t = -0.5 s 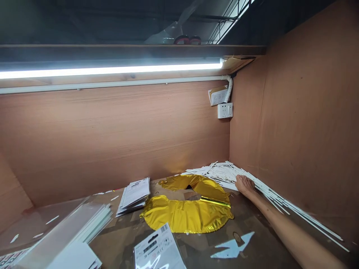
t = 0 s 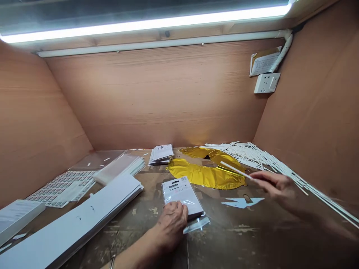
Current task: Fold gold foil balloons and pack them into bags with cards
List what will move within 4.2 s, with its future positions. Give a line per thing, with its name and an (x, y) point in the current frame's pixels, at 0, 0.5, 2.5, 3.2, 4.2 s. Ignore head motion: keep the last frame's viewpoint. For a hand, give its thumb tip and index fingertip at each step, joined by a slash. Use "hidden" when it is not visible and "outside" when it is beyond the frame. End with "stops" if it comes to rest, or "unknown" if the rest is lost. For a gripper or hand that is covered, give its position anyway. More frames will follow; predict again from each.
white printed card: (182, 197) (184, 190) (177, 204) (175, 204) (174, 205)
clear plastic bag: (186, 205) (185, 194) (179, 212) (177, 210) (175, 208)
white straw: (238, 171) (212, 198) hidden hidden hidden
left hand: (180, 219)/(184, 213) (184, 203)/(183, 204) (184, 212)/(185, 194) (181, 256)/(185, 208) (162, 225)/(162, 227)
right hand: (254, 179)/(250, 178) (224, 203)/(225, 214) unknown

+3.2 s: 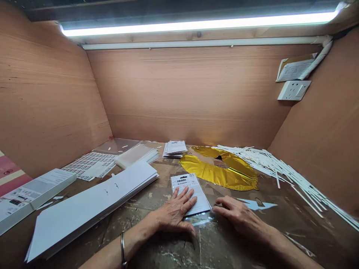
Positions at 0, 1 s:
left hand: (196, 238)/(200, 199) (176, 210)/(177, 212)
right hand: (221, 211)/(212, 212) (206, 205)/(203, 193)

